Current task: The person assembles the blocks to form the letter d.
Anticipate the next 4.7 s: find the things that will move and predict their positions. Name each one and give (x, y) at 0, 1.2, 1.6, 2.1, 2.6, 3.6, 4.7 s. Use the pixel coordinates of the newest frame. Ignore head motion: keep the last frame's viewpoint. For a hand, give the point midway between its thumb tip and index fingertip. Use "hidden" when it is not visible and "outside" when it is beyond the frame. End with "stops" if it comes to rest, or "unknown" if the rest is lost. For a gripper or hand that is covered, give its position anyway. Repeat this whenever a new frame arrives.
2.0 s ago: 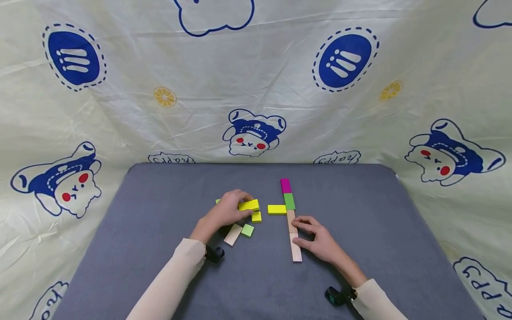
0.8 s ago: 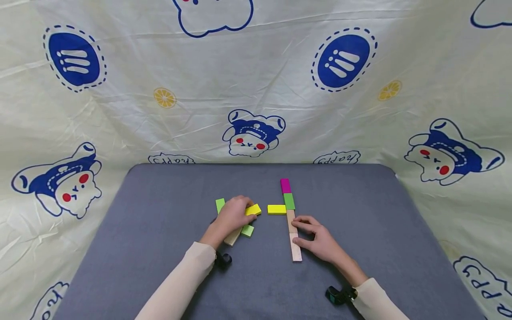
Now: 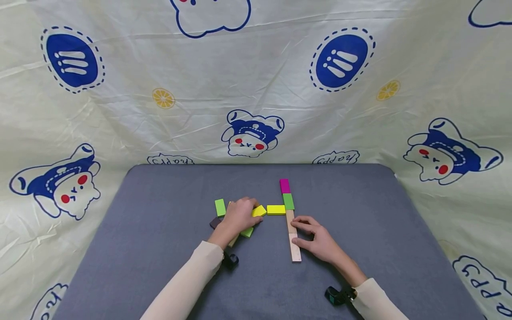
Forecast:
green rectangular block: (220, 207) hidden (212, 209) (212, 209) (221, 212) (266, 233) (235, 227)
left hand: (269, 212) (248, 201) (229, 204) (226, 209) (235, 212) (277, 233) (249, 224)

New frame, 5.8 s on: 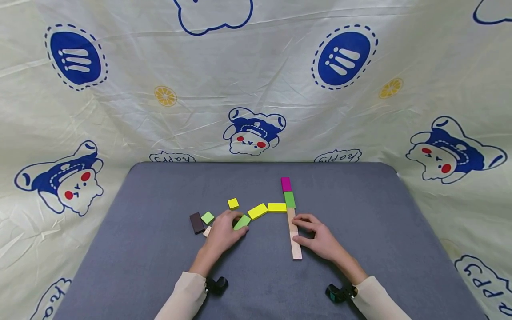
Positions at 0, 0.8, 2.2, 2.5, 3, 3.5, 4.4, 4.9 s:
dark brown rectangular block: (197, 223) (197, 223) (190, 226) (190, 227) (197, 228) (220, 237) (231, 247) (227, 246)
left hand: (255, 219) (256, 220) (206, 223) (204, 226) (211, 227) (234, 237) (244, 244) (236, 241)

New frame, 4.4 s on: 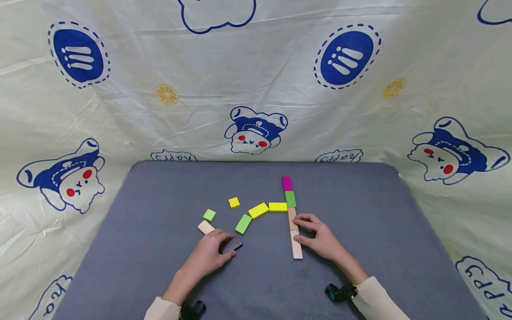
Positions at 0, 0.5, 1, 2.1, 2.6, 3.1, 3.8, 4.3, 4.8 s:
plain wooden rectangular block: (206, 228) (206, 228) (206, 228) (206, 228) (206, 228) (204, 230) (198, 232) (201, 235) (218, 239)
left hand: (245, 243) (237, 240) (236, 244) (249, 243) (250, 242) (230, 229) (215, 233) (214, 234) (230, 239)

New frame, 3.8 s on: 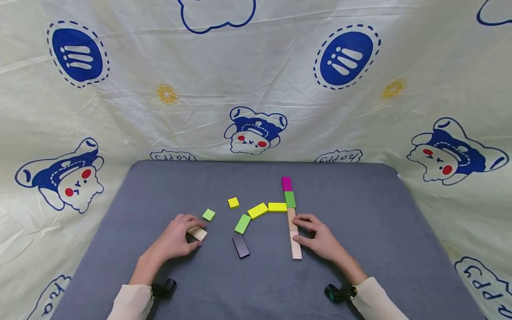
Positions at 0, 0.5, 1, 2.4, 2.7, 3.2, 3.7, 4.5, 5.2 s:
plain wooden rectangular block: (197, 232) (200, 235) (217, 239) (260, 262) stops
left hand: (214, 233) (213, 234) (229, 240) (272, 263) (272, 263) (272, 261) (258, 250) (256, 255) (262, 250)

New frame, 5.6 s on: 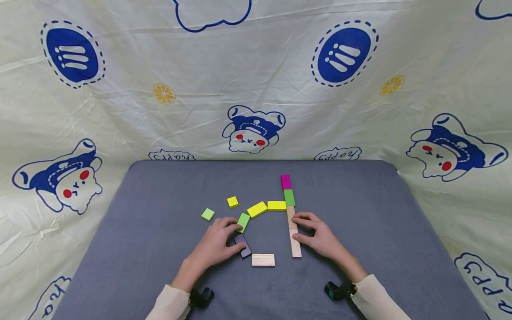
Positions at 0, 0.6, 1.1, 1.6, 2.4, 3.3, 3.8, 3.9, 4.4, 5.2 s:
small green square block: (208, 214) (208, 214) (208, 214) (207, 214) (215, 216) (263, 240) (278, 252) (279, 253) (281, 257) (281, 264)
left hand: (254, 235) (248, 229) (224, 209) (219, 212) (225, 216) (273, 240) (288, 252) (289, 253) (291, 257) (292, 262)

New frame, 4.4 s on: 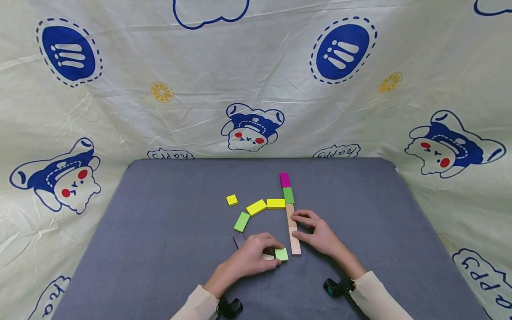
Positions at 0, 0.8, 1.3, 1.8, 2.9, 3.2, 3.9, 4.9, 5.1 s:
small yellow square block: (232, 200) (232, 200) (232, 200) (232, 200) (232, 200) (232, 200) (232, 201) (251, 214) (256, 219)
left hand: (291, 254) (291, 260) (288, 249) (264, 220) (244, 198) (243, 198) (241, 201) (259, 216) (264, 220)

